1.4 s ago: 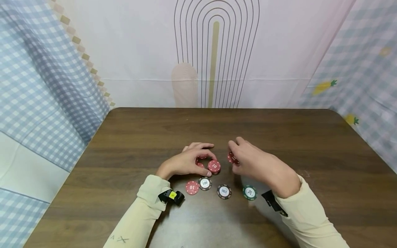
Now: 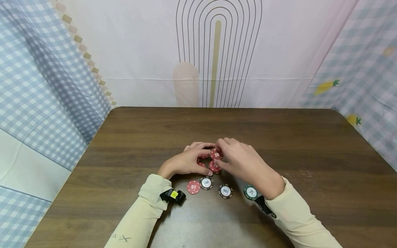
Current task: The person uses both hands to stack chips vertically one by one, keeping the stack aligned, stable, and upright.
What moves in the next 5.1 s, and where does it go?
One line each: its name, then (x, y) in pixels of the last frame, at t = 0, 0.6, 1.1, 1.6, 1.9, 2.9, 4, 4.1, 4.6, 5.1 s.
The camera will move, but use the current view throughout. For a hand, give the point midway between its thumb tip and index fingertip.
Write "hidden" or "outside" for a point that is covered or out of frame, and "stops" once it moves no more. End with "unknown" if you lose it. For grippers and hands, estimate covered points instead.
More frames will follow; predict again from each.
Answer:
red poker chip marked 10: (216, 155) (216, 163) stops
green poker chip marked 20: (251, 192) (251, 192) (251, 192) (251, 192) (251, 192) (251, 192) (248, 192) (247, 192) (243, 191) (238, 181)
right hand: (219, 156) (218, 164) (218, 166) (219, 166) (221, 166) (231, 176) (247, 193) (245, 192) (242, 190) (240, 180)

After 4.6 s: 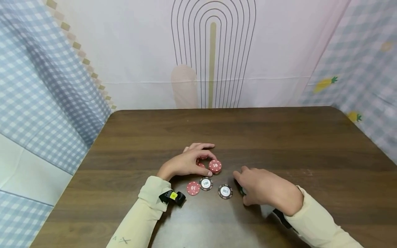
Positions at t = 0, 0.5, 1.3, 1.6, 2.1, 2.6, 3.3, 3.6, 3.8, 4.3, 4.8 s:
green poker chip marked 20: (243, 190) (237, 180) (229, 167) (223, 165) (218, 163) (215, 164) stops
right hand: (242, 189) (240, 180) (231, 171) (225, 170) (222, 168) (219, 171) (220, 169) (220, 168) (221, 168) (224, 179) (222, 189)

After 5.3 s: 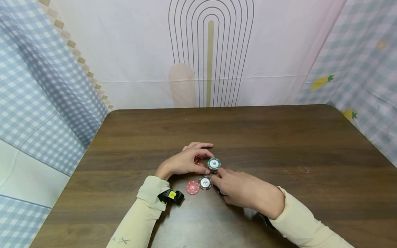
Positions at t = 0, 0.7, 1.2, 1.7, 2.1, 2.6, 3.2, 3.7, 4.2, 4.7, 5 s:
dark poker chip marked 100: (222, 192) hidden hidden hidden hidden hidden (220, 162) (216, 162) stops
right hand: (221, 188) (222, 190) (223, 189) (223, 187) (223, 184) (221, 174) (219, 162) (215, 162) (213, 163) (214, 164) (216, 162)

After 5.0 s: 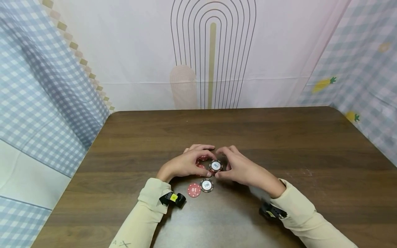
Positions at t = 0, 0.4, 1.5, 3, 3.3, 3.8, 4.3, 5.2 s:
red poker chip marked 10: (203, 158) (203, 158) (204, 156) (203, 155) (205, 155) (213, 161) (215, 165) (216, 165)
left hand: (215, 167) (214, 166) (205, 152) (203, 156) (207, 155) (214, 161) (217, 166) (213, 154)

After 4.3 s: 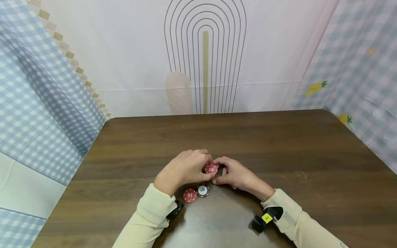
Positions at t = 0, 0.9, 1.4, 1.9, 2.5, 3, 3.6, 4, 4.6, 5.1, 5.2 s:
red poker chip marked 10: hidden hidden (190, 166) (189, 166) (188, 166) (188, 166) (188, 164) (193, 160) (207, 161) (211, 166) (211, 167)
left hand: (212, 170) (208, 158) (195, 158) (194, 164) (192, 167) (190, 168) (189, 167) (195, 164) (211, 161) (215, 166) (215, 167)

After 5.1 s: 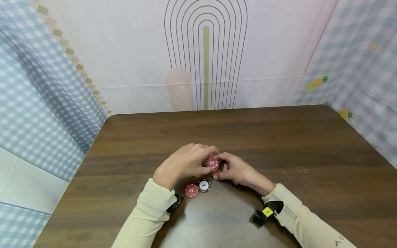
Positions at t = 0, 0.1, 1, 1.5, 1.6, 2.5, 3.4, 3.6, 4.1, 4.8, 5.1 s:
red poker chip marked 10: (197, 171) (197, 171) (197, 171) (197, 171) (197, 171) (197, 170) (198, 168) (197, 167) (199, 160) (209, 156) (212, 159)
left hand: (216, 162) (216, 163) (217, 163) (208, 159) (206, 160) (199, 171) (198, 172) (197, 171) (201, 164) (211, 159) (213, 161)

